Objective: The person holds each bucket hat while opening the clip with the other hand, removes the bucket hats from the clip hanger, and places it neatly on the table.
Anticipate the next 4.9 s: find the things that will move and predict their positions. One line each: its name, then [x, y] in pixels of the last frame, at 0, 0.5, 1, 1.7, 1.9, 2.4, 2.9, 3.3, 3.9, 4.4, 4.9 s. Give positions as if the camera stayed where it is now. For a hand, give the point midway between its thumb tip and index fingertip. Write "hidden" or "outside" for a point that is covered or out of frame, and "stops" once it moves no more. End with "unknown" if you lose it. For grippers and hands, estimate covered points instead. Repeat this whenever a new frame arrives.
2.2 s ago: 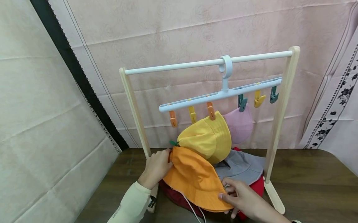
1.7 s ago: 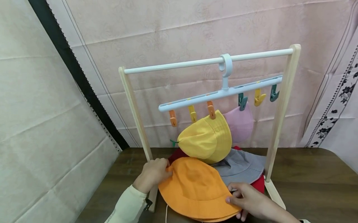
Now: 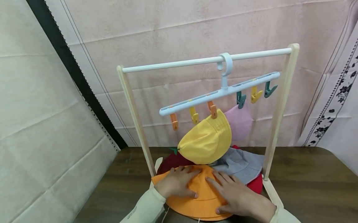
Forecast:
orange bucket hat: [200, 192] [202, 191] [204, 198] stops
yellow bucket hat: [206, 139] [206, 139] [206, 139] [206, 139] [206, 139] [209, 141] [199, 139] [185, 136] [188, 138] [173, 135] [173, 135]
light blue clip hanger: [224, 92] [224, 92] [224, 92] [224, 92] [224, 92] [223, 93] [215, 94] [207, 93] [200, 96] [200, 95] [197, 96]
left hand: [200, 183] [199, 183] [203, 170] [188, 144] [191, 141] [193, 142] [180, 134] [167, 128] [163, 121] [192, 99] [192, 101]
right hand: [208, 195] [210, 186] [231, 154] [246, 117] [246, 103] [236, 97] [234, 97] [233, 100] [236, 102] [236, 104] [234, 111]

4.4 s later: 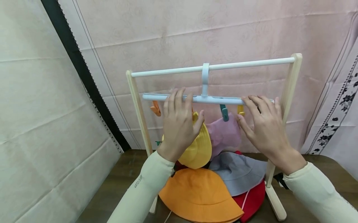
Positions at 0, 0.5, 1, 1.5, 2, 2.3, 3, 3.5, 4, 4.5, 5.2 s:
pink bucket hat: [224, 135] [224, 135] [224, 135] [217, 137] [218, 139] [218, 138] [219, 139] [216, 141] [218, 147] [232, 143] [226, 132]
light blue clip hanger: [204, 100] [201, 100] [195, 100] stops
left hand: [196, 103] [196, 105] [190, 105] [193, 108] [208, 114] [208, 110] [211, 109] [212, 111] [212, 109] [216, 118] [199, 129]
right hand: [239, 108] [237, 116] [228, 131] [222, 130] [220, 133] [219, 131] [217, 125] [217, 125] [223, 134] [236, 129] [248, 108]

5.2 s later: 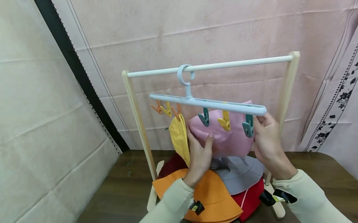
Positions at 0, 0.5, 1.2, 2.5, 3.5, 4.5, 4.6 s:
pink bucket hat: [224, 131] [228, 131] [233, 139] [226, 162] [223, 169] stops
left hand: [197, 128] [212, 149] [219, 161] [205, 180] [208, 186] [208, 192] [207, 190]
right hand: [246, 107] [253, 100] [256, 102] [247, 140] [225, 163] [228, 169] [227, 168]

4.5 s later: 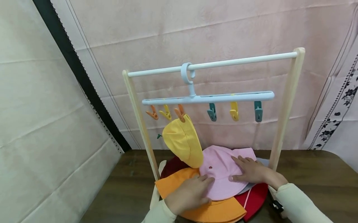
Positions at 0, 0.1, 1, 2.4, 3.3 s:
yellow bucket hat: [183, 141] [183, 141] [187, 142] [189, 143] [192, 145]
left hand: [211, 192] [211, 190] [177, 118] [182, 109] [184, 113]
right hand: [231, 168] [231, 168] [191, 137] [189, 125] [200, 129]

